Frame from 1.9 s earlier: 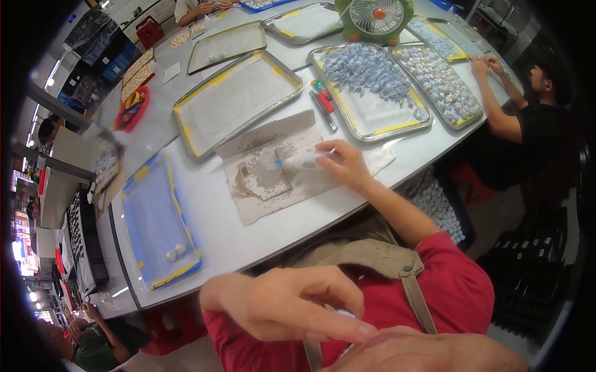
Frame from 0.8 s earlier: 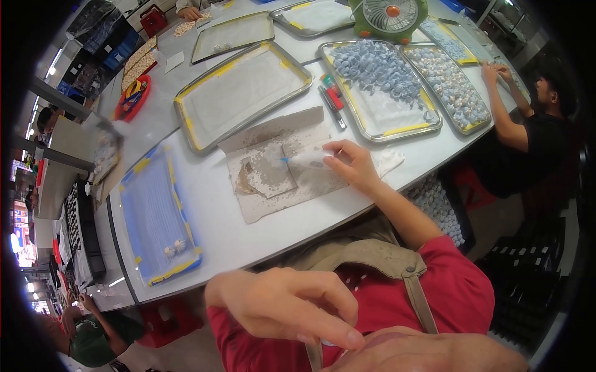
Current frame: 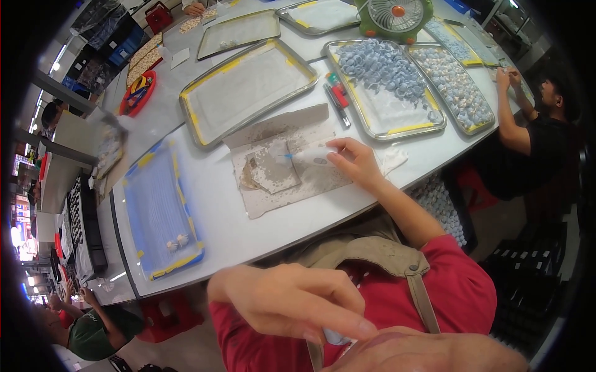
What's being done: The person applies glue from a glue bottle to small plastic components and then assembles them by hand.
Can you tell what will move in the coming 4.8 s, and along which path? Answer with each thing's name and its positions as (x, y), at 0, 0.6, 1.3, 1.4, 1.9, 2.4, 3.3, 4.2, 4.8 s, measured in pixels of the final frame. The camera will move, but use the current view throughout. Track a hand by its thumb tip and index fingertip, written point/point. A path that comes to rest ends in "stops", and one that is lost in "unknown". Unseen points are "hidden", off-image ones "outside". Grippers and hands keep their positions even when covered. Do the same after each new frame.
metal tray with white liner and yellow tape: (321, 16) (321, 16) (321, 16) (320, 9) outside outside outside outside hidden
small cream and blue figurine: (336, 337) (340, 325) (230, 193) (230, 193) (236, 190) (238, 189) (236, 185) (228, 175) (238, 170)
left hand: (330, 338)/(351, 336) (324, 340)/(341, 341) (215, 196)/(226, 183) (214, 197)/(225, 184) (220, 194)/(232, 181) (222, 192)/(233, 181) (223, 188)/(234, 177) (213, 178)/(222, 167) (220, 176)/(232, 158)
right hand: (333, 157)/(332, 146) (335, 153)/(332, 142) (314, 28)/(318, 30) (317, 26)/(320, 27) (322, 2)/(321, 2) outside outside outside (320, 67)/(314, 64)

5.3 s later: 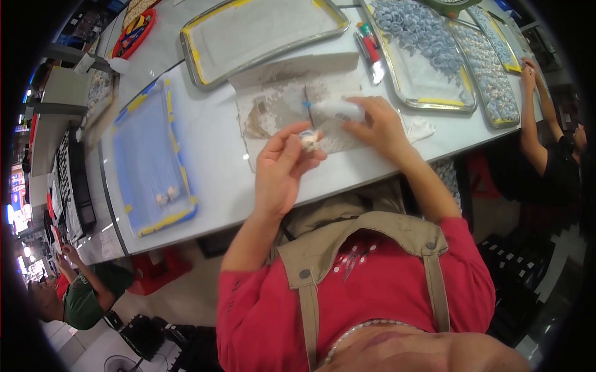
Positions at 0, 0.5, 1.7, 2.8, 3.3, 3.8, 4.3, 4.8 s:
white glue bottle with blue nozzle: (339, 110) (395, 148) (391, 169) (360, 116) (346, 106) stops
small cream and blue figurine: (308, 140) (335, 168) (332, 174) (325, 169) (333, 171) (346, 167) (349, 160) (326, 154)
small light blue plastic cap: hidden hidden hidden hidden hidden (404, 76) (371, 144) (396, 145)
left hand: (293, 136)/(303, 123) (338, 178)/(333, 153) (339, 183)/(330, 159) (321, 175)/(322, 159) (327, 177)/(330, 160) (347, 174)/(343, 153) (356, 174)/(347, 145) (335, 166)/(323, 140)
right hand: (351, 125)/(353, 101) (405, 142)/(397, 135) (385, 173)/(399, 154) (367, 110)/(366, 108) (412, 51)/(415, 50) (403, 82)/(407, 72) (381, 144)/(381, 134) (419, 119)/(414, 110)

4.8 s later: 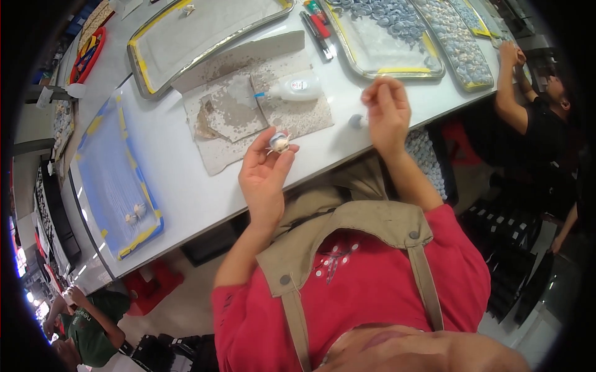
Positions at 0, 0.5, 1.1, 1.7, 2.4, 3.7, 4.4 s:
small cream and blue figurine: (279, 143) (305, 151) (310, 160) (316, 168) (316, 186) hidden hidden
small light blue plastic cap: (357, 122) (352, 123) (312, 158) (316, 168) (317, 187) hidden hidden
small cream and blue figurine: (188, 10) (188, 10) (188, 10) (188, 10) (188, 10) (188, 10) (184, 45)
left hand: (291, 155)/(275, 129) (310, 164)/(297, 136) (316, 170)/(306, 141) (316, 177)/(315, 153) (314, 195)/(317, 175) (155, 62)/(149, 57) (191, 53)/(188, 39)
right hand: (379, 90)/(372, 82) (355, 135)/(349, 124) (327, 168)/(326, 157) (330, 170)/(329, 153) (322, 194)/(305, 168) (317, 91)/(318, 73) (307, 109)/(310, 87)

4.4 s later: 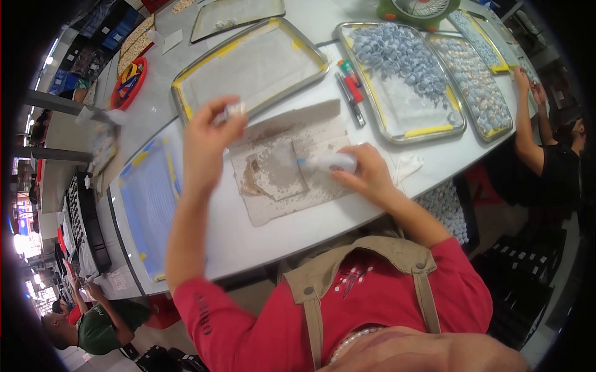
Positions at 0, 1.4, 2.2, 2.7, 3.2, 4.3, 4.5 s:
white glue bottle with blue nozzle: (333, 163) (376, 216) (378, 212) (338, 160) (330, 166) stops
small cream and blue figurine: (234, 111) (327, 220) (326, 218) (319, 218) (323, 221) (339, 218) (339, 228)
small light blue plastic cap: hidden hidden hidden hidden (433, 85) (355, 216) (342, 230)
left hand: (241, 120)/(236, 102) (334, 229)/(326, 208) (331, 226)/(322, 208) (320, 226)/(313, 208) (326, 229)/(319, 209) (344, 232)/(338, 204) (344, 233)/(338, 205)
right hand: (341, 172)/(344, 152) (369, 220)/(383, 200) (373, 215)/(385, 198) (344, 153)/(345, 149) (424, 82)/(428, 72) (362, 221)/(343, 205) (353, 228)/(329, 221)

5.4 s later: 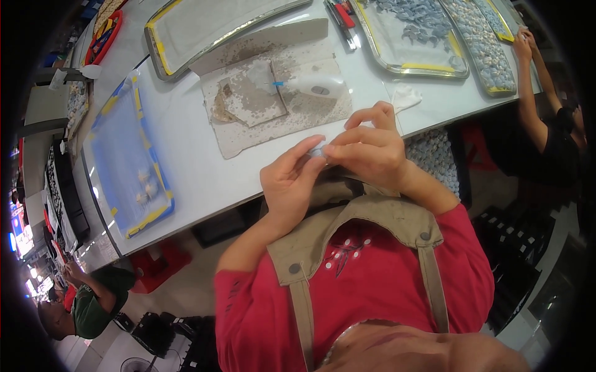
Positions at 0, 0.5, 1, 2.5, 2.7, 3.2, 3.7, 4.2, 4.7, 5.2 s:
small cream and blue figurine: (318, 151) (317, 149) (316, 151) (334, 171) (332, 171) (202, 156) (138, 188) (134, 180) stops
small light blue plastic cap: (319, 151) (318, 147) (317, 150) (334, 170) (333, 170) (207, 151) hidden hidden hidden hidden
left hand: (321, 159)/(318, 138) (321, 157)/(315, 134) (320, 161)/(315, 135) (329, 179)/(333, 159) (332, 180)/(336, 161) (214, 162)/(201, 148) (141, 182)/(133, 178) (141, 189)/(135, 185) (141, 195)/(135, 189) (142, 195)/(137, 189)
right hand: (337, 156)/(336, 149) (333, 158)/(336, 149) (333, 156)/(333, 143) (338, 177)/(324, 154) (339, 172)/(326, 152) (334, 129)/(324, 119) (361, 93)/(355, 88) outside outside outside

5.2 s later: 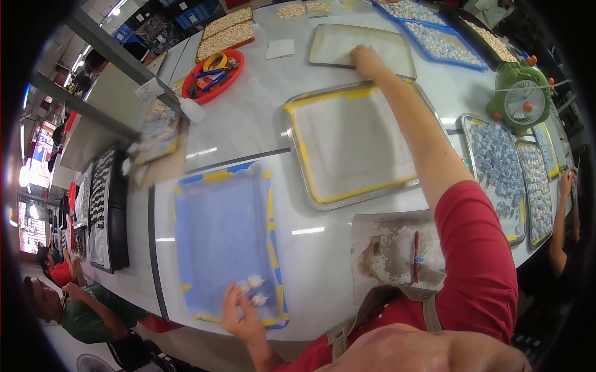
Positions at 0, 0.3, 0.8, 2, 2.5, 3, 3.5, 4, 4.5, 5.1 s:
white glue bottle with blue nozzle: (434, 264) (434, 264) (434, 264) (434, 264) (434, 264) (437, 264) (459, 301) (463, 306) (464, 322) (454, 329)
small cream and blue figurine: hidden hidden hidden (315, 263) (348, 254) (408, 310) (409, 315) stops
left hand: (240, 297)/(236, 289) (239, 298)/(235, 290) (238, 297)/(235, 290) (330, 277)/(327, 266) (345, 262)/(351, 252) (408, 320)/(406, 299) (406, 318)/(410, 299) (411, 320)/(408, 299) (412, 323)/(412, 305) (412, 325)/(411, 308)
right hand: (354, 62)/(351, 57) (362, 61)/(368, 48) (376, 58)/(378, 52) (448, 257)/(449, 240) (455, 256)/(455, 244) (435, 268)/(442, 250) (455, 300)/(461, 285) (460, 305)/(465, 289) (458, 319)/(468, 305) (444, 326)/(459, 313)

